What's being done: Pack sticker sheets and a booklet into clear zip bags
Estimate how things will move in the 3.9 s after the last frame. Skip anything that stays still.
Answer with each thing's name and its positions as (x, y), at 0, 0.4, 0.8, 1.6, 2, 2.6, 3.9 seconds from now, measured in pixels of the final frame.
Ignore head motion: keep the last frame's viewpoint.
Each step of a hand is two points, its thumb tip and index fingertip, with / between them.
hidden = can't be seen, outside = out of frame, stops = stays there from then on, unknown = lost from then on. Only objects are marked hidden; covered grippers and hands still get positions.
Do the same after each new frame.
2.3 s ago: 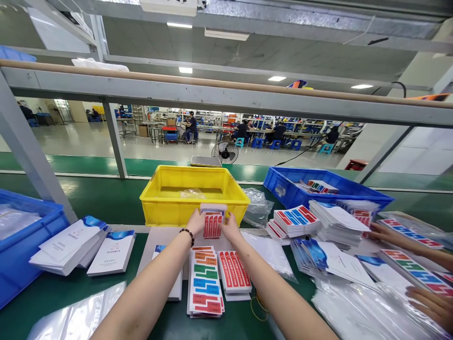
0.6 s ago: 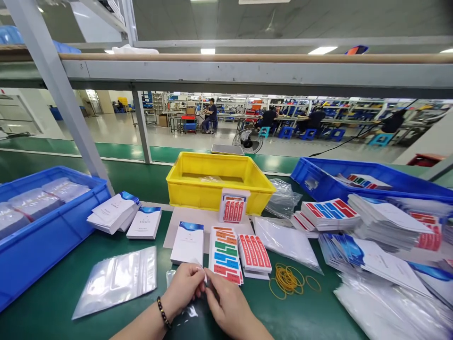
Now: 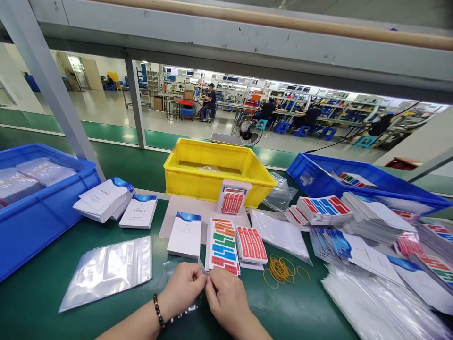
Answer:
clear zip bag: (183, 293) (198, 288) (212, 305) (208, 317) hidden hidden hidden
white and blue booklet: (185, 233) (185, 233) (185, 233) (193, 237) (210, 285) (209, 300) hidden
multicolour sticker sheet: (223, 246) (223, 246) (223, 246) (223, 246) (223, 246) (224, 245) (209, 290)
left hand: (204, 278)/(197, 286) (201, 266)/(191, 277) (202, 292)/(202, 296) (201, 269)/(212, 293) (200, 263)/(208, 271) (210, 293)/(218, 296) (210, 267)/(216, 274)
right hand: (211, 278)/(211, 291) (205, 286)/(203, 274) (226, 303)/(226, 310) (206, 253)/(198, 251) (237, 250)/(229, 247) (233, 234)/(230, 226) (226, 250)/(227, 258)

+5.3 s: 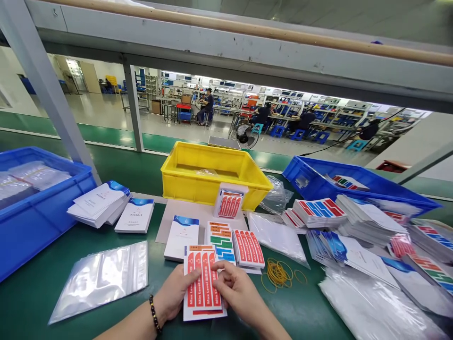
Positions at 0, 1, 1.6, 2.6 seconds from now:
multicolour sticker sheet: (200, 248) (230, 243) (221, 254) (211, 294)
red sticker sheet: (203, 281) (219, 270) (213, 287) (209, 327)
left hand: (204, 268)/(210, 267) (206, 289)/(207, 297) (208, 291)/(206, 298) (207, 281)/(199, 288)
right hand: (213, 281)/(211, 273) (235, 253)/(236, 254) (225, 262)/(224, 256) (217, 283)/(219, 292)

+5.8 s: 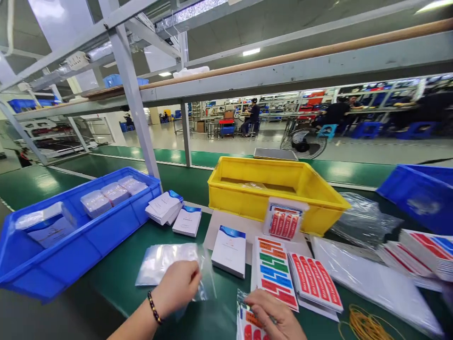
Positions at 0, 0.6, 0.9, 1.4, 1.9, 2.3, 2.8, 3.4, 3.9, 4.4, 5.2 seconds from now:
clear zip bag: (190, 274) (227, 301) (227, 303) (240, 304) (258, 322) (254, 337) (259, 337) stops
white and blue booklet: (229, 249) (229, 249) (229, 249) (229, 249) (229, 249) (228, 248) (245, 281) (256, 311) (257, 315) (257, 316) hidden
multicolour sticker sheet: (274, 272) (274, 272) (274, 272) (274, 272) (274, 272) (274, 272) (274, 272) (274, 266) (273, 266) (287, 257) (259, 312)
left hand: (197, 275)/(196, 286) (256, 283)/(253, 296) (255, 297)/(247, 304) (244, 280)/(237, 286) (245, 298)/(241, 304) (255, 329)/(242, 330) (236, 261)/(255, 272) (256, 293)/(267, 301) (258, 297)/(269, 301) (256, 287)/(270, 303) (260, 285)/(263, 293)

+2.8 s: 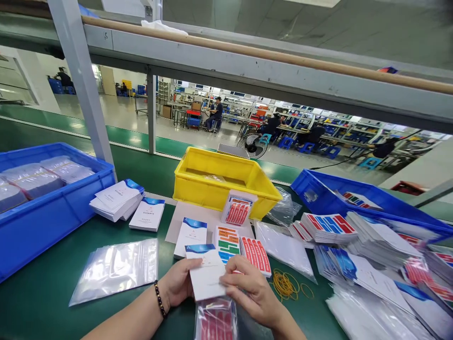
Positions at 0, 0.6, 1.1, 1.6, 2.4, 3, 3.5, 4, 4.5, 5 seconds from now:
white and blue booklet: (207, 271) (216, 298) (216, 301) (217, 302) hidden hidden hidden hidden hidden hidden
multicolour sticker sheet: (228, 244) (229, 249) (229, 250) (241, 242) (219, 297) (211, 247) (254, 240) (242, 247) (231, 253) (223, 283)
red sticker sheet: (256, 254) (256, 254) (256, 254) (256, 254) (254, 252) (213, 275) (237, 258) (228, 270) (223, 281) (213, 313)
left hand: (201, 255)/(217, 261) (219, 284)/(226, 286) (220, 286)/(227, 285) (218, 277)/(228, 287) (221, 274)/(222, 279) (211, 259)/(220, 265) (219, 303)/(221, 304) (220, 287)/(218, 294) (216, 291)/(215, 297) (218, 277)/(216, 285)
right hand: (229, 274)/(220, 273) (236, 238)/(235, 236) (238, 236)/(237, 239) (252, 226)/(244, 231) (263, 252)/(267, 261) (224, 276)/(226, 281) (251, 254)/(248, 249) unknown

